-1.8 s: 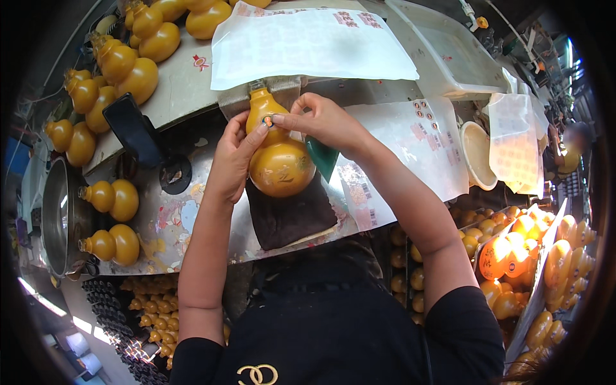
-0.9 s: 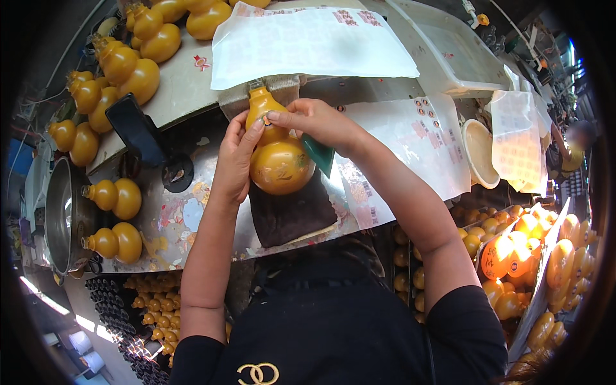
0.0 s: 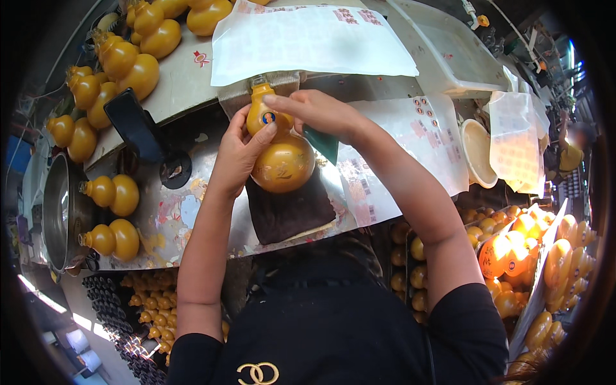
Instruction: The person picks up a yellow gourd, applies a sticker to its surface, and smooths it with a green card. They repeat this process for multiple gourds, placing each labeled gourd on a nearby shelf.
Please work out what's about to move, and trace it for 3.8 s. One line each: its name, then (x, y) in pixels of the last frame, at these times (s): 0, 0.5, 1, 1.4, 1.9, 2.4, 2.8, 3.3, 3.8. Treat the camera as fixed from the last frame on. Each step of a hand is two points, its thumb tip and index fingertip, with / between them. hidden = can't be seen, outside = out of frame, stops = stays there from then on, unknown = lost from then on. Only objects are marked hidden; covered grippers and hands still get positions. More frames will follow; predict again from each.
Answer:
green squeegee card: (324, 144) (314, 148) (319, 158) (323, 157) (329, 157) (329, 156) (328, 156) (316, 154) (319, 161)
left hand: (271, 123)/(263, 105) (271, 125)/(261, 104) (254, 111)/(264, 109) (247, 109)/(266, 108) (259, 116)/(267, 110) (260, 105)/(269, 109) (251, 109)/(267, 109) (255, 117)/(268, 110) (253, 103)/(268, 110)
right hand: (267, 109)/(288, 123) (261, 111)/(280, 125) (267, 112)/(285, 129) (272, 112)/(285, 128) (273, 124)/(277, 125) (275, 122)/(279, 128) (276, 116)/(280, 129) (264, 106)/(280, 125) (268, 112)/(284, 123)

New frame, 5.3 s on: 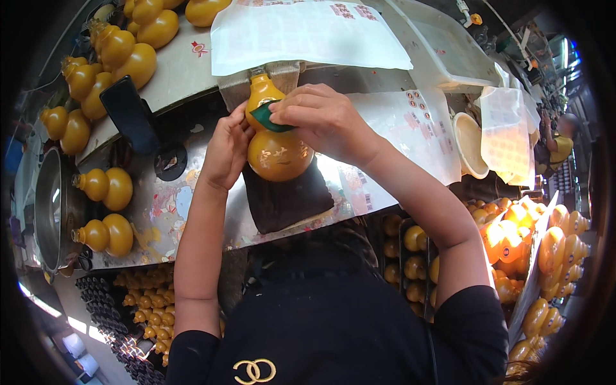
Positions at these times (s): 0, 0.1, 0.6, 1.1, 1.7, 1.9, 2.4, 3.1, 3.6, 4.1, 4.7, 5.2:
yellow gourd bottle: (275, 135) (274, 135) (275, 134) (279, 135) (278, 134) (277, 134) (275, 137) (277, 136) (267, 141) (294, 185) (548, 301) (541, 300)
green squeegee card: (269, 116) (272, 121) (285, 134) (272, 88) (266, 73) (295, 86) (273, 122) (293, 105) (251, 71) (303, 186) (554, 321) (546, 318)
small round blue sticker: hidden (266, 106) (266, 105) (269, 109) (268, 106) (267, 105) (266, 106) (264, 108) hidden hidden (562, 302) hidden
left hand: (236, 110)/(261, 99) (236, 105)/(264, 99) (231, 93)/(268, 95) (271, 113)/(266, 100) (262, 90)/(264, 99) (255, 88)/(267, 96) (249, 94)/(265, 93) (249, 92)/(264, 94) (257, 121)/(254, 100) (267, 149)/(279, 132) (352, 158)/(371, 105) (356, 162)/(369, 117)
right hand: (290, 122)/(281, 119) (293, 128)/(282, 126) (299, 135)/(287, 127) (272, 84)/(268, 71) (269, 74)/(269, 59) (295, 78)/(304, 68) (294, 129)/(281, 125) (290, 103)/(291, 90) (264, 82)/(269, 73) (271, 144)/(299, 130) unknown

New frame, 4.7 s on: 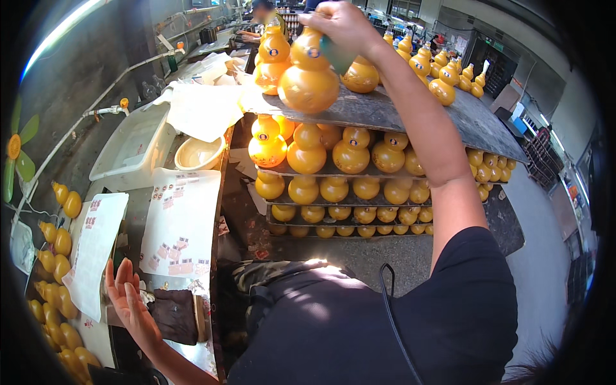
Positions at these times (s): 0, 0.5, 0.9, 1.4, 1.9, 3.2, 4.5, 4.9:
yellow gourd bottle: (309, 75) (338, 74) hidden hidden hidden hidden hidden hidden
yellow gourd bottle: (80, 366) (80, 366) (80, 366) (79, 366) hidden hidden (142, 330) (144, 315)
green squeegee card: (337, 55) (360, 61) (244, 207) (201, 270) hidden hidden (194, 315) (187, 301)
left hand: (125, 284)/(110, 262) (132, 281)/(120, 262) (52, 290)/(47, 286) unknown
right hand: (297, 22)/(313, 26) (341, 31)/(345, 23) (214, 177)/(205, 167) (175, 267)/(169, 262) (184, 282)/(178, 281) (187, 293)/(182, 293) (170, 334)/(137, 309) (159, 320)/(142, 298)

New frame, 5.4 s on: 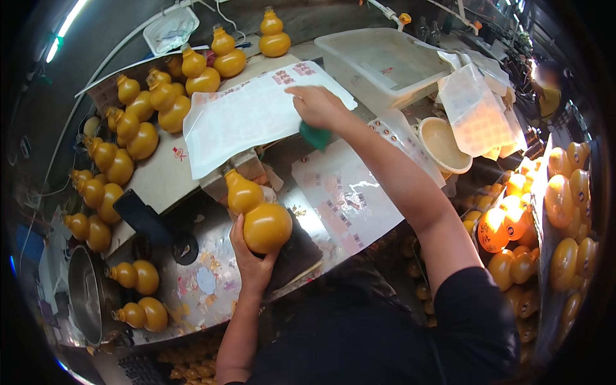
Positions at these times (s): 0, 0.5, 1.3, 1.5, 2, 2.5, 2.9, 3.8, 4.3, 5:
green squeegee card: (316, 136) (329, 143) (342, 167) (342, 207) (309, 244) (322, 242) (323, 243) (320, 245) stops
clear decal with red characters: (283, 78) (277, 114) (317, 136) (295, 176) (260, 221) (262, 219) (264, 220) (260, 218) stops
left hand: (278, 245)/(240, 217) (278, 246)/(241, 220) (278, 242)/(233, 213) (276, 243)/(238, 212) (257, 234)/(232, 206) (255, 233)/(241, 209) (260, 235)/(242, 210) unknown
right hand: (299, 103)/(290, 95) (304, 118)/(292, 115) (322, 135)/(326, 138) (309, 175)/(313, 175) (269, 223)/(284, 199) (276, 222)/(278, 204) (276, 223)/(278, 206) stops

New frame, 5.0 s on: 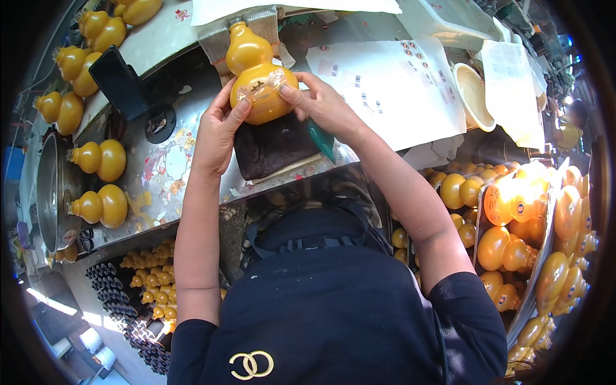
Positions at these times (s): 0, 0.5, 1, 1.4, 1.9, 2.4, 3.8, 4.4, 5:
green squeegee card: (321, 140) (281, 115) (325, 101) (315, 123) (315, 121) (323, 132) (320, 125) (322, 112) (306, 101)
clear decal with red characters: (259, 86) (259, 85) (263, 87) (262, 91) (266, 98) (261, 93) (260, 93) (263, 96) (262, 90)
left hand: (247, 97)/(242, 78) (243, 91)/(240, 77) (234, 90)/(227, 74) (249, 86)/(239, 76) (236, 84)/(241, 77) (234, 94)/(238, 82) (220, 86)/(237, 81) (232, 76)/(243, 75) (250, 105)/(233, 78)
right hand: (280, 90)/(285, 87) (282, 117)/(291, 102) (341, 77)/(325, 86) (270, 81)/(283, 82) (282, 69)/(278, 83) (283, 96)/(281, 83) (290, 69)/(281, 93) (276, 68)/(274, 83) (306, 94)/(314, 88)

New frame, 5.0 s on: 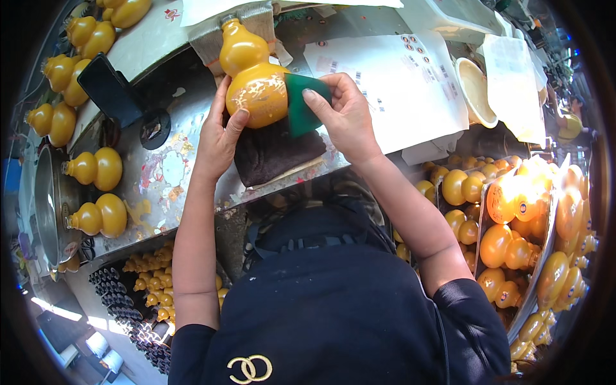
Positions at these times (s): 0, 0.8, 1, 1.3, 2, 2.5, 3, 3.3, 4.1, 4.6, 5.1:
green squeegee card: (306, 102) (254, 155) (314, 113) (320, 120) (329, 74) (319, 111) (319, 120) (317, 119) (310, 60) (261, 60) (245, 62)
left hand: (247, 108)/(228, 78) (235, 104)/(229, 79) (231, 93)/(227, 74) (230, 94)/(235, 81) (237, 88)/(229, 72) (237, 77)/(241, 70) (230, 90)/(240, 79) (221, 91)/(238, 77) (220, 82)/(232, 70) stops
right hand: (306, 95)/(314, 88) (276, 157)/(262, 151) (306, 85)/(302, 89) (275, 73)/(282, 88) (310, 39)/(305, 53) (273, 72)/(279, 82) (277, 71)/(270, 85) (283, 67)/(274, 83) (301, 62)/(304, 44) (257, 59)/(250, 37) (262, 74)/(245, 60)

